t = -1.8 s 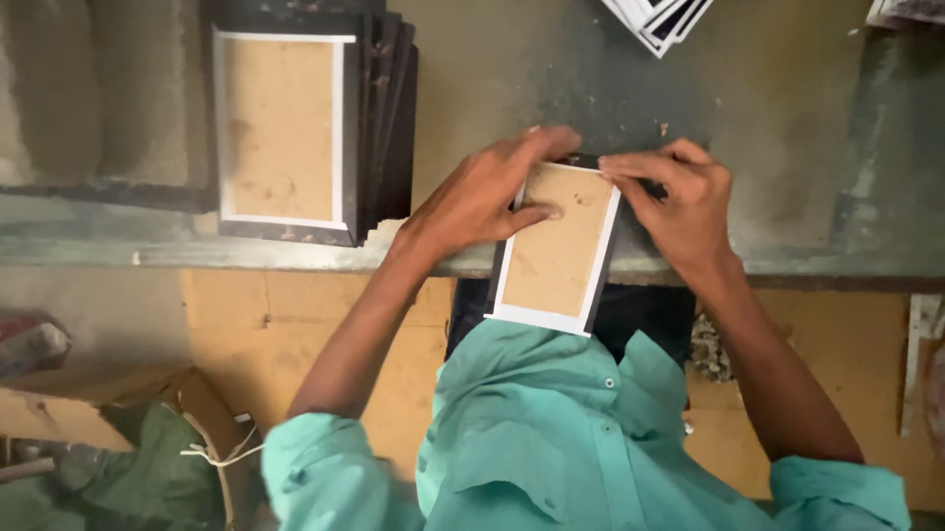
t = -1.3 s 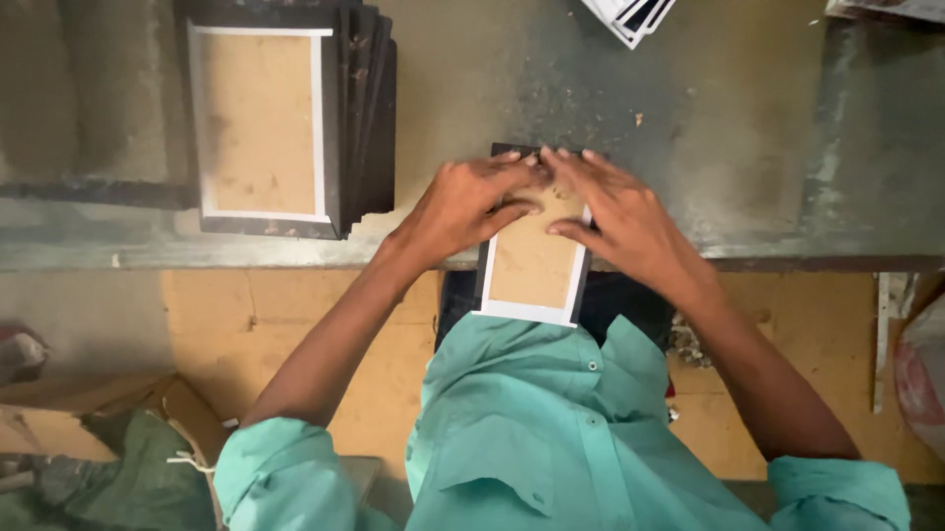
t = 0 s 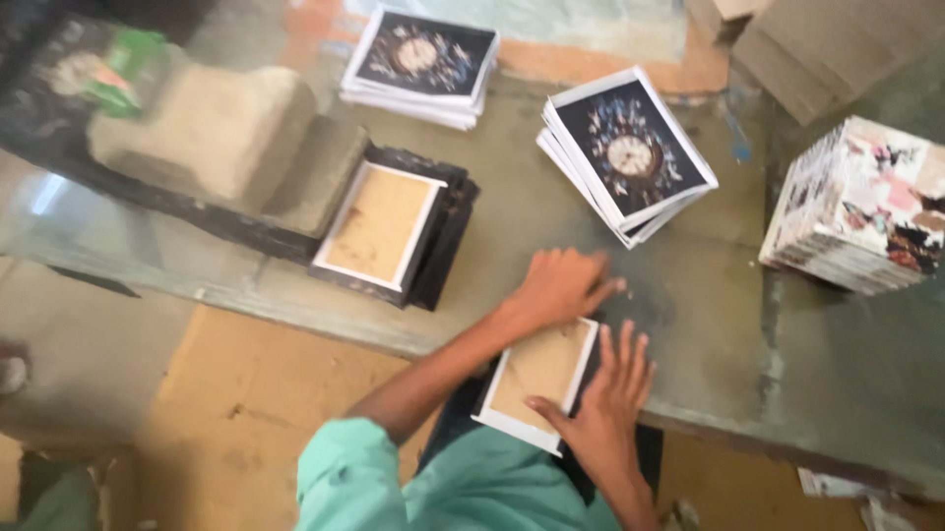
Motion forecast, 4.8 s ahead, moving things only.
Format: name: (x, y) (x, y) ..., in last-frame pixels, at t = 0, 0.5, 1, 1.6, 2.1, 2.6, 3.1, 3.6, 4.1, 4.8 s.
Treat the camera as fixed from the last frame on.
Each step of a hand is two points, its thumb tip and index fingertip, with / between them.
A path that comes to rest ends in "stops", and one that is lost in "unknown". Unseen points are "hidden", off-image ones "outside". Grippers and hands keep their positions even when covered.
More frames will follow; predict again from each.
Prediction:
clock-print cardboard cover: (540, 378) (639, 328) (579, 359) (574, 349) (569, 347) (570, 376) (567, 356) (567, 367) (571, 368) (585, 359)
left hand: (621, 286)/(602, 267) (557, 340)/(573, 292) (556, 282)/(566, 310) (556, 272)/(565, 293) (559, 279)/(569, 269) (561, 351)/(577, 312) (577, 226)/(581, 206) (600, 251)/(628, 215) (641, 261)/(630, 231) (593, 330)/(588, 312)
right hand: (526, 398)/(616, 324) (649, 329)/(681, 305) (654, 297)/(624, 295) (638, 295)/(617, 303) (609, 307)/(610, 282) (577, 383)/(587, 303) (570, 359)/(570, 314) (567, 365)/(667, 307) (563, 403)/(653, 319) (559, 400)/(640, 336)

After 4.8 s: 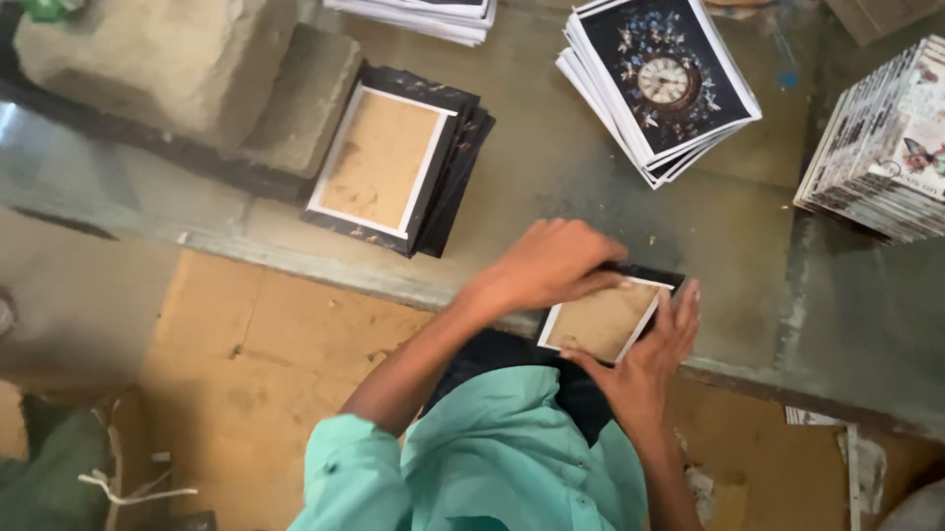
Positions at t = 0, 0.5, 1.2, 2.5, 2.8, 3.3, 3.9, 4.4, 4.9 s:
clock-print cardboard cover: (605, 314) (421, 143) (417, 153) stops
clock-print cardboard cover: (664, 77) (664, 77) (682, 81) (617, 305) (613, 310) (618, 300) (675, 274) (630, 299) (624, 306)
left hand: (619, 286)/(614, 264) (432, 228)/(428, 183) (647, 148)/(645, 150) (567, 277)/(604, 255) (566, 288)/(594, 254) (519, 282)/(538, 253) (601, 305)/(619, 276) (575, 267)/(602, 257) (570, 305)/(595, 274)
right hand: (568, 350)/(667, 295) (681, 326)/(684, 268) (623, 304)/(651, 274) (643, 297)/(657, 269) (641, 299)/(639, 273) (652, 316)/(722, 264) (653, 344)/(659, 309) (665, 299)/(674, 268) (604, 328)/(618, 280)

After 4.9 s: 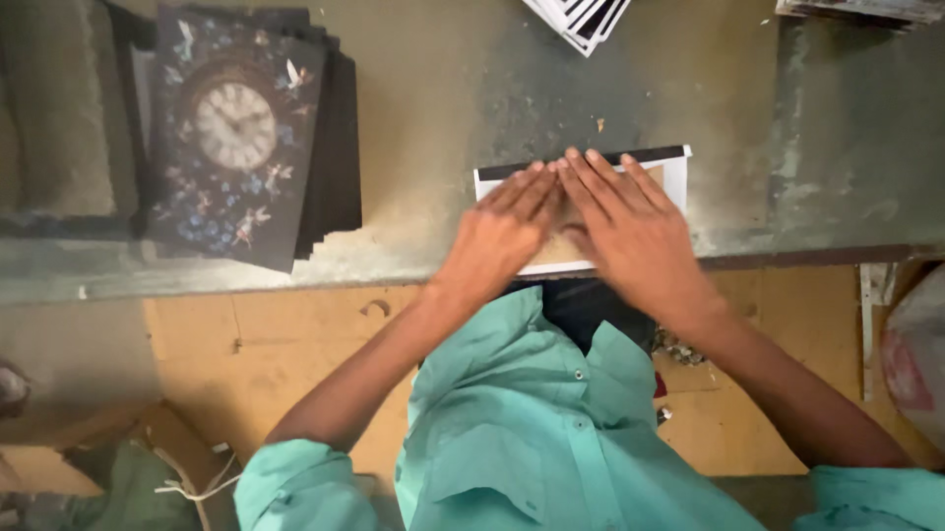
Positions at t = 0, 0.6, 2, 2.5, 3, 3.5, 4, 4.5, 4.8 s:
clock-print cardboard cover: (582, 212) (603, 202) (574, 209) (545, 214) (549, 225) (544, 233) (544, 226) stops
left hand: (530, 220)/(549, 175) (571, 166)/(540, 178) (548, 127)/(559, 122) (526, 120)/(531, 105) (505, 146)/(524, 130) (535, 199)/(547, 147) (520, 59)/(530, 36) (593, 98)/(621, 70) (669, 85)/(718, 47)
right hand: (575, 235)/(577, 174) (576, 265)/(703, 140) (647, 117)/(611, 115) (596, 157)/(604, 117) (596, 149)/(605, 121) (556, 235)/(561, 132) (548, 248)/(545, 176) (537, 233)/(642, 119) (535, 227)/(663, 112)

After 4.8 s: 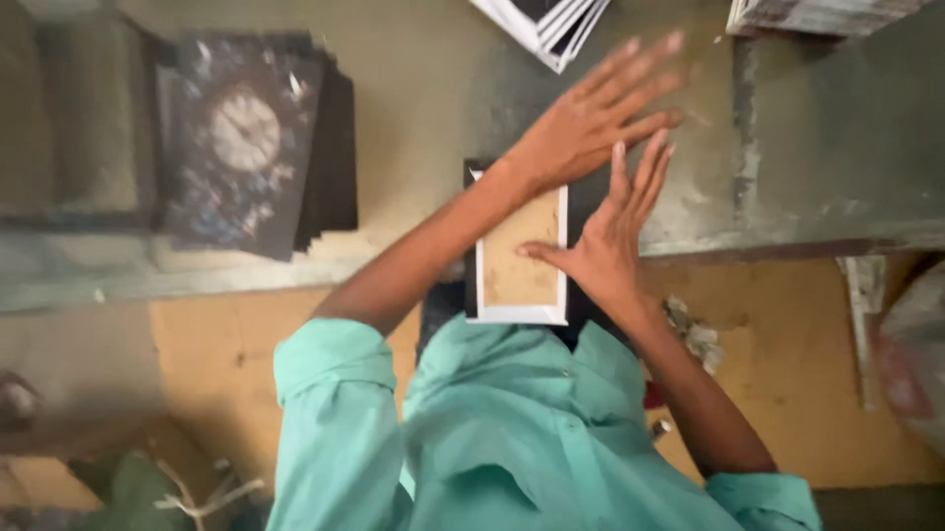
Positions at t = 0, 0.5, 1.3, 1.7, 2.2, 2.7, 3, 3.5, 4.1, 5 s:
clock-print cardboard cover: (520, 242) (519, 256) (545, 226) (533, 233) (523, 229) (503, 234) (506, 257) (508, 265) (517, 269) (354, 98)
left hand: (636, 115)/(675, 82) (594, 146)/(556, 113) (508, 165)/(525, 185) (480, 165)/(509, 194) (496, 173)/(521, 168) (476, 181)/(486, 166) (501, 236)/(508, 187) (505, 211)/(508, 176) (560, 92)/(580, 44) (290, 168)/(240, 134)
right hand: (518, 243)/(628, 138) (519, 282)/(599, 164) (638, 152)/(608, 159) (606, 153)/(591, 167) (577, 171)/(578, 164) (554, 178)/(551, 154) (554, 199)/(550, 183) (524, 257)/(508, 202) (529, 252)/(630, 157) (596, 201)/(698, 145)

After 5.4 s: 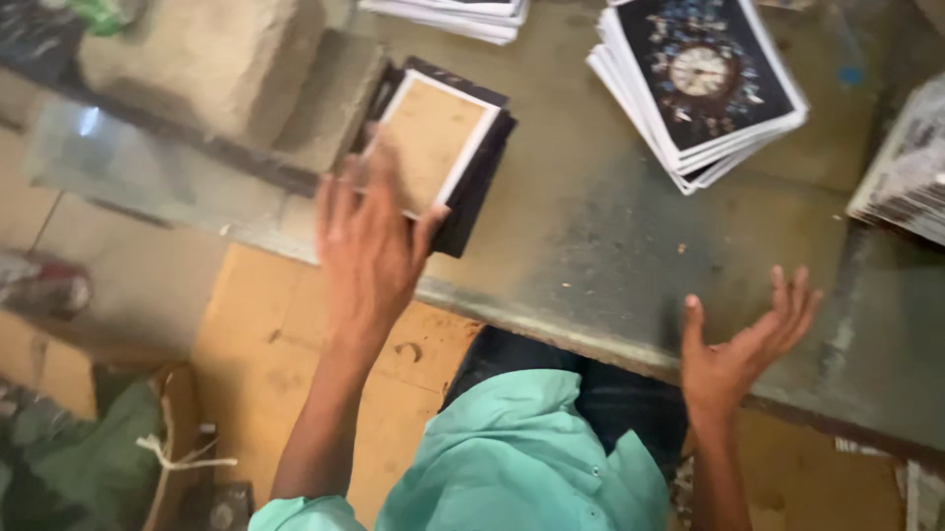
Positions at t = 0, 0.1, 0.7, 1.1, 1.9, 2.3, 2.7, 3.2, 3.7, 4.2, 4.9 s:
clock-print cardboard cover: (427, 145) (425, 139) (405, 163) stops
clock-print cardboard cover: (700, 66) (700, 66) (715, 57) (718, 52) (713, 274) (633, 336) (640, 316) (635, 312) (635, 309) (620, 316) (630, 319)
left hand: (447, 211)/(391, 141) (480, 192)/(430, 135) (704, 154)/(690, 134) (716, 139)/(702, 132) (663, 202)/(668, 204) (591, 317)/(640, 287) (592, 278)/(617, 246) (580, 307)/(603, 281) (578, 299)/(599, 277) (583, 328)/(558, 252) (535, 277)/(566, 233)
right hand: (688, 299)/(779, 271) (694, 298)/(783, 271) (701, 299)/(768, 273) (695, 300)/(754, 270) (732, 338)/(732, 284) (665, 340)/(672, 311) (660, 301)/(675, 264) (663, 313)/(661, 296) (607, 329)/(642, 267) (638, 338)/(718, 288) (596, 342)/(635, 287)

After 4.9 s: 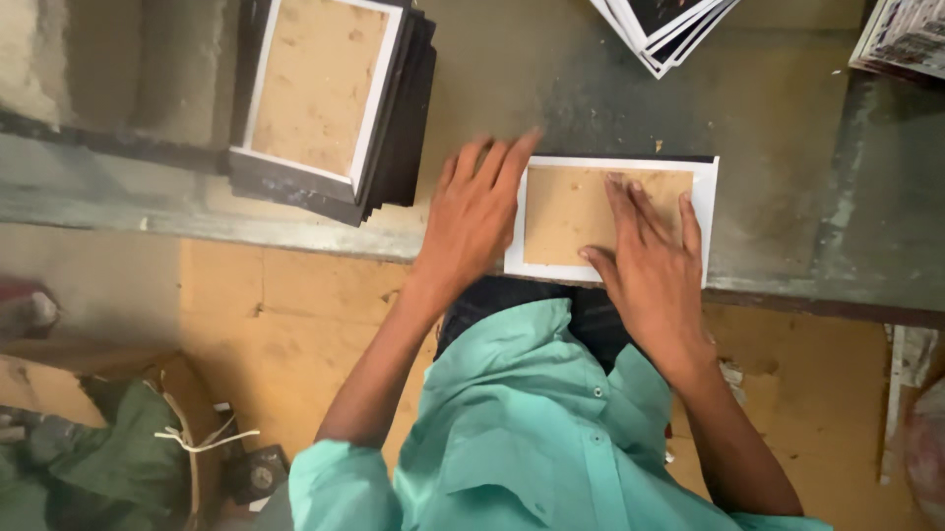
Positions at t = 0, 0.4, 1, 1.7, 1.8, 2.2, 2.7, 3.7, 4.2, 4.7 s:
clock-print cardboard cover: (610, 220) (611, 220) (611, 219) (632, 215) (627, 239) (625, 218) (626, 227) (619, 237) (613, 244) (606, 243)
left hand: (503, 193)/(526, 134) (510, 171)/(536, 130) (521, 212)/(512, 158) (564, 247)/(595, 173) (571, 224)/(607, 126) (586, 191)/(615, 159) (552, 233)/(582, 203) (579, 163)/(603, 174) (548, 168)/(580, 202) (567, 162)/(584, 177)
right hand: (582, 251)/(616, 181) (582, 251)/(619, 184) (577, 251)/(612, 192) (682, 282)/(686, 240) (688, 286)/(689, 262) (679, 204)/(687, 166) (625, 258)/(675, 177) (716, 180)/(691, 175) (706, 170)/(687, 187) (696, 169)/(703, 182)

